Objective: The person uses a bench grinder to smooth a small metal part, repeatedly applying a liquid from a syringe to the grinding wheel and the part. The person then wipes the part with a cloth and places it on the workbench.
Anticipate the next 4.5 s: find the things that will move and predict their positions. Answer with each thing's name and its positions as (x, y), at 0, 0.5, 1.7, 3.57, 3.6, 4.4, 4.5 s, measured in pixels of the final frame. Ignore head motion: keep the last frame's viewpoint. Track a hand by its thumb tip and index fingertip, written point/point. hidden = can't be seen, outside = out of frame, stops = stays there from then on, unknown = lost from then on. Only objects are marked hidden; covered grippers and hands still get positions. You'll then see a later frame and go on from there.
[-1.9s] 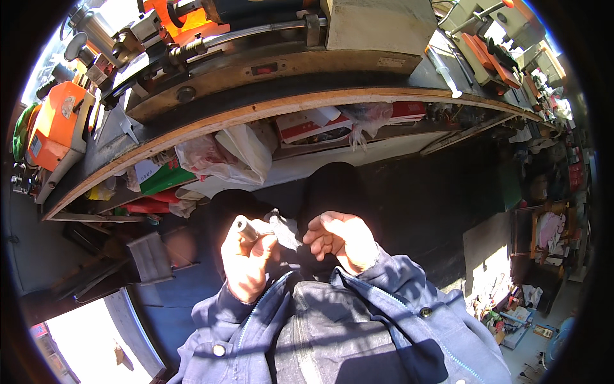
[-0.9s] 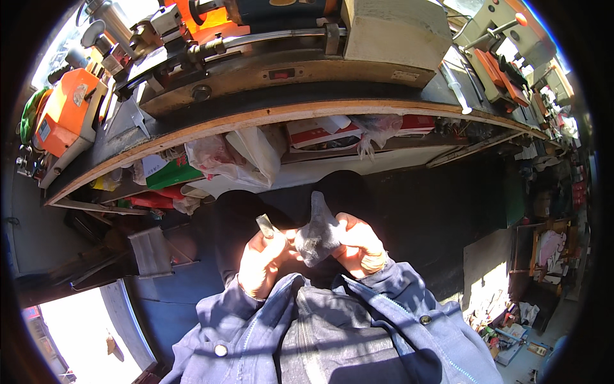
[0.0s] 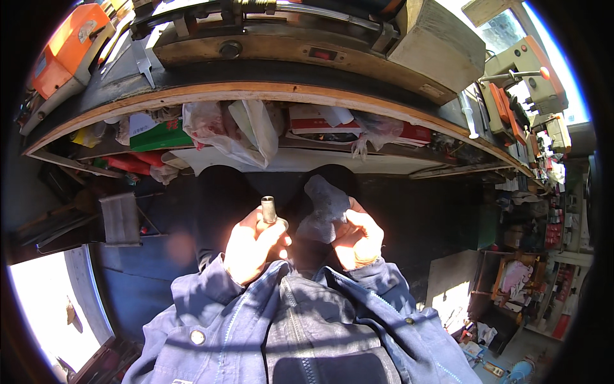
small cylindrical metal part: (269, 210) (296, 223) hidden hidden hidden (287, 243) (288, 229)
gray cloth: (323, 208) (312, 208) (306, 224) (302, 222) (303, 223) (308, 223) (320, 228)
left hand: (283, 224)/(283, 225) (298, 242)/(298, 243) (297, 250)/(299, 234) (300, 241)/(299, 238) (301, 243)/(298, 237) (285, 237)/(285, 239) (275, 221)/(278, 237)
right hand: (349, 211)/(341, 199) (322, 225)/(315, 211) (308, 245)/(304, 228) (309, 224)/(306, 228) (310, 220)/(304, 227) (319, 219)/(313, 217) (326, 236)/(325, 222)

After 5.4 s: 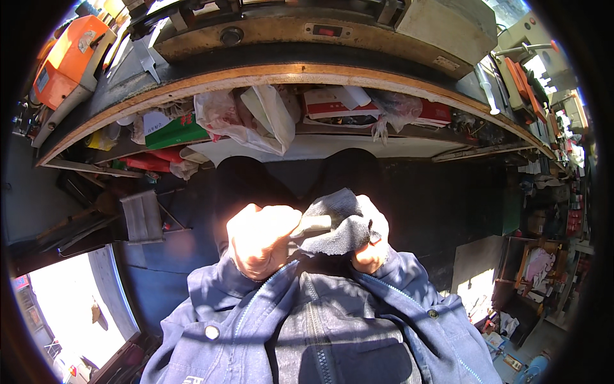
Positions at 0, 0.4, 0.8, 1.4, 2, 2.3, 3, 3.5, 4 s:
small cylindrical metal part: (311, 224) (310, 223) (310, 221) (309, 220) (287, 202) (277, 203) (260, 209) (257, 205) (283, 201)
gray cloth: (334, 224) (330, 221) (333, 219) (337, 213) (387, 190) (431, 181) (508, 79) (491, 76) (491, 76)
left hand: (298, 231)/(300, 214) (306, 236)/(310, 215) (307, 225)/(304, 199) (309, 224)/(307, 203) (284, 207)/(278, 187) (275, 210)/(271, 197) (258, 211)/(256, 201) (254, 204)/(253, 196) (281, 199)/(277, 191)
right hand: (363, 251)/(334, 206) (323, 230)/(321, 208) (338, 222)/(334, 212) (334, 211)/(328, 206) (411, 191)/(386, 172) (452, 191)/(432, 164) (515, 81)/(516, 77) (494, 79)/(498, 73) (503, 93)/(512, 77)

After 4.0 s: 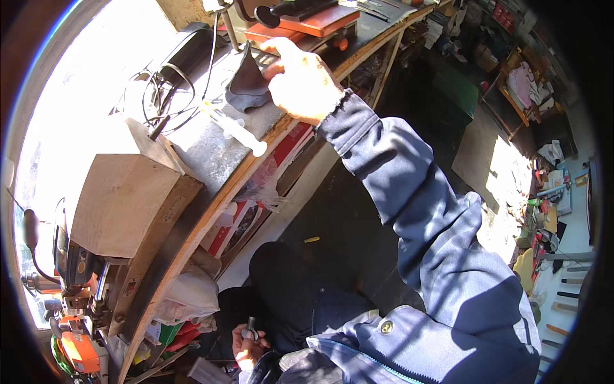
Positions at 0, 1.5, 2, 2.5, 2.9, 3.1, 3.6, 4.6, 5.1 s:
small cylindrical metal part: (250, 329) (250, 325) (260, 316) (272, 298) (267, 298) (266, 298) (266, 300) (267, 298) (273, 295)
plastic syringe: (236, 131) (236, 131) (236, 131) (236, 131) (236, 131) (229, 122) (273, 114) (280, 118) (280, 118)
left hand: (246, 331)/(243, 325) (255, 329)/(255, 322) (265, 319)/(268, 314) (277, 300)/(279, 296) (274, 302)/(275, 297) (272, 302)/(273, 297) (272, 302)/(273, 296) (269, 300)/(270, 294) (276, 297)/(278, 294)
right hand: (276, 77)/(265, 45) (293, 310)/(283, 303) (329, 300)/(328, 299) (334, 227)/(335, 225) (236, 138)/(256, 110) (232, 138)/(249, 110) (289, 130)/(299, 126) (339, 160)/(350, 150) (379, 257)/(387, 263)

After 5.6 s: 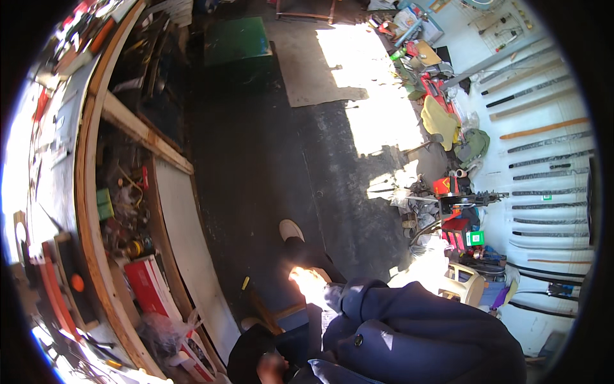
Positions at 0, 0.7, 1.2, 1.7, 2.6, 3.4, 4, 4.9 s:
small cylindrical metal part: (271, 331) (290, 233) (346, 114) (361, 97) hidden (369, 204) (381, 257) (308, 370)
slender metal file: hidden hidden (390, 133) (390, 133) (373, 132) (412, 84) (382, 104) (272, 352)
left hand: (284, 361)/(277, 356) (297, 234)/(295, 235) (351, 116)/(348, 121) (368, 102)/(366, 102) (348, 152)/(340, 149) (375, 199)/(374, 204) (391, 245)/(391, 246) (308, 365)/(310, 362)
right hand: (295, 278)/(293, 278) (383, 235)/(380, 239) (406, 188)/(401, 200) (418, 133)/(416, 136) (374, 139)/(375, 139) (412, 90)/(416, 97) (389, 94)/(376, 105) (276, 316)/(280, 309)

